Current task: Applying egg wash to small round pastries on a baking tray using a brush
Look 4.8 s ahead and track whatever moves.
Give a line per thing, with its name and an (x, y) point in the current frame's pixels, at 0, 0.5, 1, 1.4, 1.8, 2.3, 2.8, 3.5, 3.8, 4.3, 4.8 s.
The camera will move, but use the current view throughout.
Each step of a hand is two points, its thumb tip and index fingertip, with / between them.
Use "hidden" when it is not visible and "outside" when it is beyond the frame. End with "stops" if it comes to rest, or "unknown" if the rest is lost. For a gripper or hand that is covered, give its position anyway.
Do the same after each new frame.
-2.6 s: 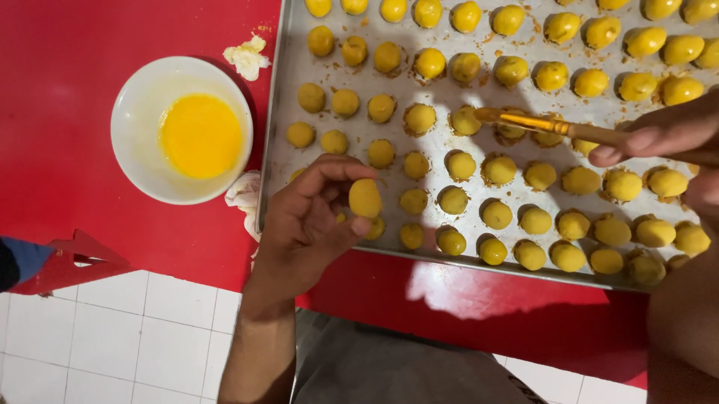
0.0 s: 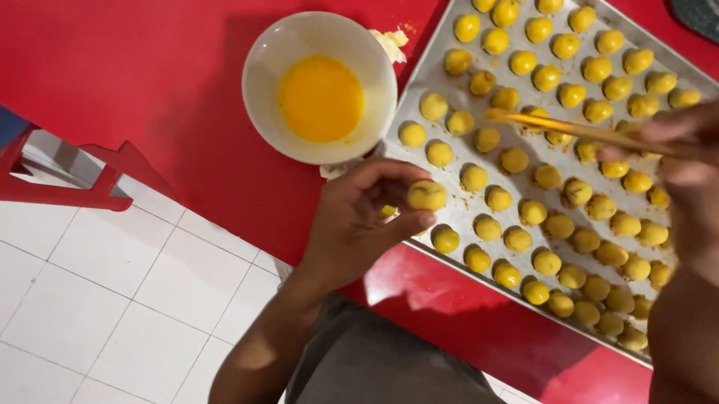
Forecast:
wooden-handled brush: (640, 145) (468, 74) (456, 68) (462, 50) (460, 38) (502, 90) (525, 104) (524, 140) (529, 139) (522, 173) (536, 157)
small round yellow pastry: (426, 195) (344, 198) (342, 191) (350, 191) (353, 182) (351, 182) (358, 189) (359, 187) (363, 192) (359, 181) (358, 185)
left hand: (438, 221)/(428, 183) (351, 214)/(339, 182) (348, 207)/(338, 175) (353, 207)/(346, 175) (358, 204)/(346, 170) (355, 204)/(345, 170) (359, 210)/(353, 171) (361, 201)/(353, 167) (365, 207)/(351, 167) (366, 200)/(337, 164) (362, 206)/(342, 165)
right hand: (702, 146)/(677, 122) (410, 104)/(411, 86) (409, 97)/(412, 83) (421, 69)/(435, 59) (452, 44)/(456, 35) (489, 97)/(496, 90) (500, 114)/(522, 97) (498, 149)/(532, 122) (504, 145)/(541, 122) (488, 187)/(515, 164) (519, 157)/(553, 142)

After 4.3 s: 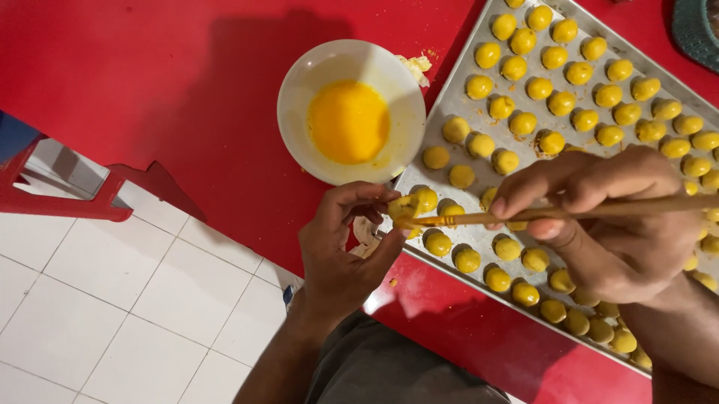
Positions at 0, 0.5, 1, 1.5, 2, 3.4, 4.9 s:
wooden-handled brush: (579, 211) (590, 195) (593, 186) (587, 215) (594, 206) (510, 105) (503, 97)
small round yellow pastry: (402, 209) (400, 212) (406, 215) (398, 207) (398, 210) (359, 205) (370, 205)
left hand: (407, 227)/(381, 192) (405, 232)/(384, 192) (409, 236)/(392, 203) (404, 229)/(384, 198) (408, 235)/(388, 202) (371, 226)/(350, 193) (381, 222)/(356, 199)
right hand: (541, 221)/(572, 202) (571, 193)/(610, 182) (580, 185)/(623, 175) (567, 216)/(612, 202) (582, 203)/(620, 191) (445, 125)/(459, 116) (496, 99)/(505, 93)

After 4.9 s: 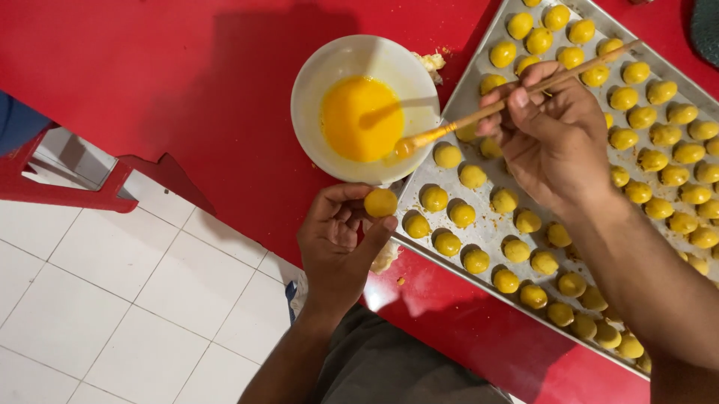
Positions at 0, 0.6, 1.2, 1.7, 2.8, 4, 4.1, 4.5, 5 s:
wooden-handled brush: (520, 97) (560, 136) (564, 158) (570, 167) (521, 114) (539, 134) (547, 137) (560, 140) (560, 146)
left hand: (392, 220)/(368, 196) (396, 222)/(372, 197) (398, 224)/(371, 197) (407, 225)/(380, 201) (386, 229)/(364, 202) (392, 220)/(364, 197) (390, 223)/(363, 198) stops
right hand: (513, 99)/(523, 92) (526, 148)/(546, 137) (530, 163)/(557, 151) (531, 178)/(569, 157) (462, 131)/(481, 122) (512, 147)/(527, 135) (515, 150)/(533, 136) (519, 157)/(540, 143) (525, 159)/(548, 144)

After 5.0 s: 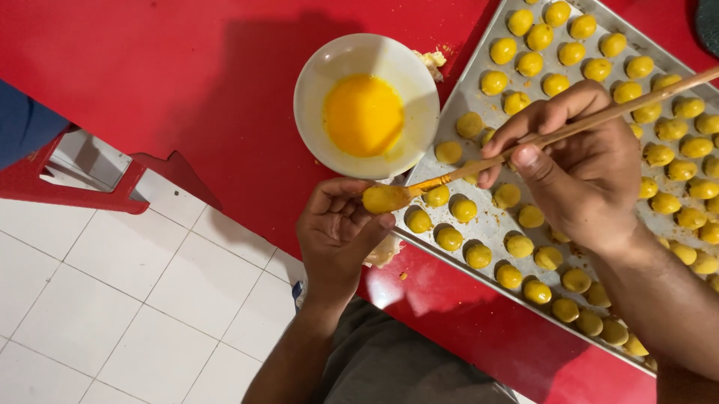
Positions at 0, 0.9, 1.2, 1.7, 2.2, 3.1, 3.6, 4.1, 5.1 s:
wooden-handled brush: (555, 136) (570, 143) (578, 144) (588, 155) (593, 170) (608, 209) (623, 209) (618, 253) (636, 234)
small round yellow pastry: (379, 200) (386, 203) (391, 202) (397, 201) (393, 204) (397, 205) (406, 215) (402, 209) (417, 222)
left hand: (390, 219)/(364, 192) (396, 222)/(369, 197) (402, 219)/(374, 193) (407, 221)/(382, 196) (403, 223)/(379, 199) (396, 223)/(386, 201) (399, 229)/(396, 203) (395, 223)/(395, 198) (417, 237)/(412, 204)
right hand: (521, 150)/(544, 134) (531, 156)/(559, 143) (532, 157)/(560, 144) (543, 161)/(579, 149) (543, 180)/(583, 165) (571, 211)/(624, 197) (587, 217)/(636, 200) (556, 256)/(593, 250) (596, 241)/(644, 234)

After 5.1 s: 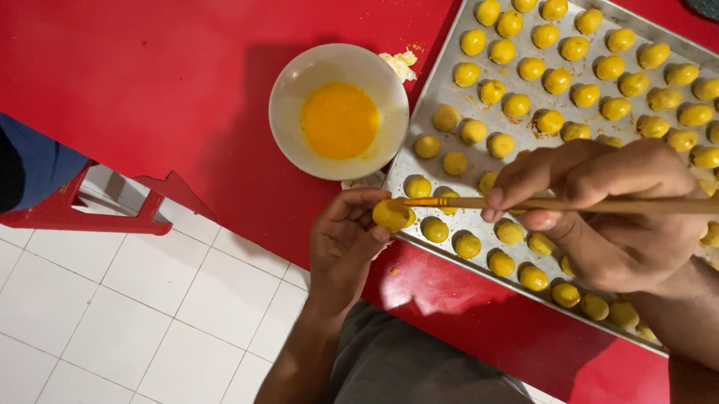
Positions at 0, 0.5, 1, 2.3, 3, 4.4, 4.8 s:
wooden-handled brush: (573, 204) (563, 241) (572, 200) (569, 215) (588, 234) (601, 223) (598, 203)
small round yellow pastry: (389, 215) (383, 217) (392, 229) (388, 237) (388, 230) (404, 236) (392, 218)
left hand: (389, 229)/(383, 199) (371, 223)/(364, 195) (384, 237)/(371, 201) (388, 243)/(370, 195) (387, 236)/(362, 197) (402, 241)/(371, 200) (394, 220)/(373, 201)
right hand: (538, 215)/(580, 204) (505, 252)/(522, 241) (524, 213)/(558, 196) (521, 231)/(550, 216) (536, 244)/(559, 234) (553, 237)/(575, 225) (567, 215)/(610, 196)

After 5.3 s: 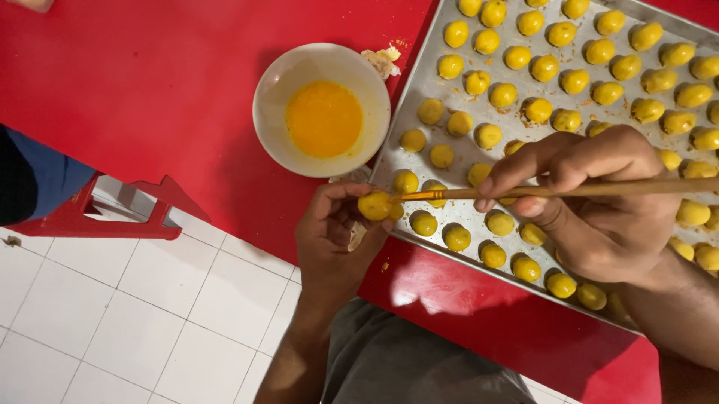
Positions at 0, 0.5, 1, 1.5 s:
wooden-handled brush: (564, 191) (560, 176) (565, 229) outside
small round yellow pastry: (375, 205) (382, 210) (389, 208) (485, 218)
left hand: (392, 219)/(368, 192) (388, 219)/(373, 195) (393, 213)/(383, 195) (480, 232)/(489, 202)
right hand: (522, 200)/(554, 183) (503, 190)/(535, 171) (506, 240)/(524, 226) outside

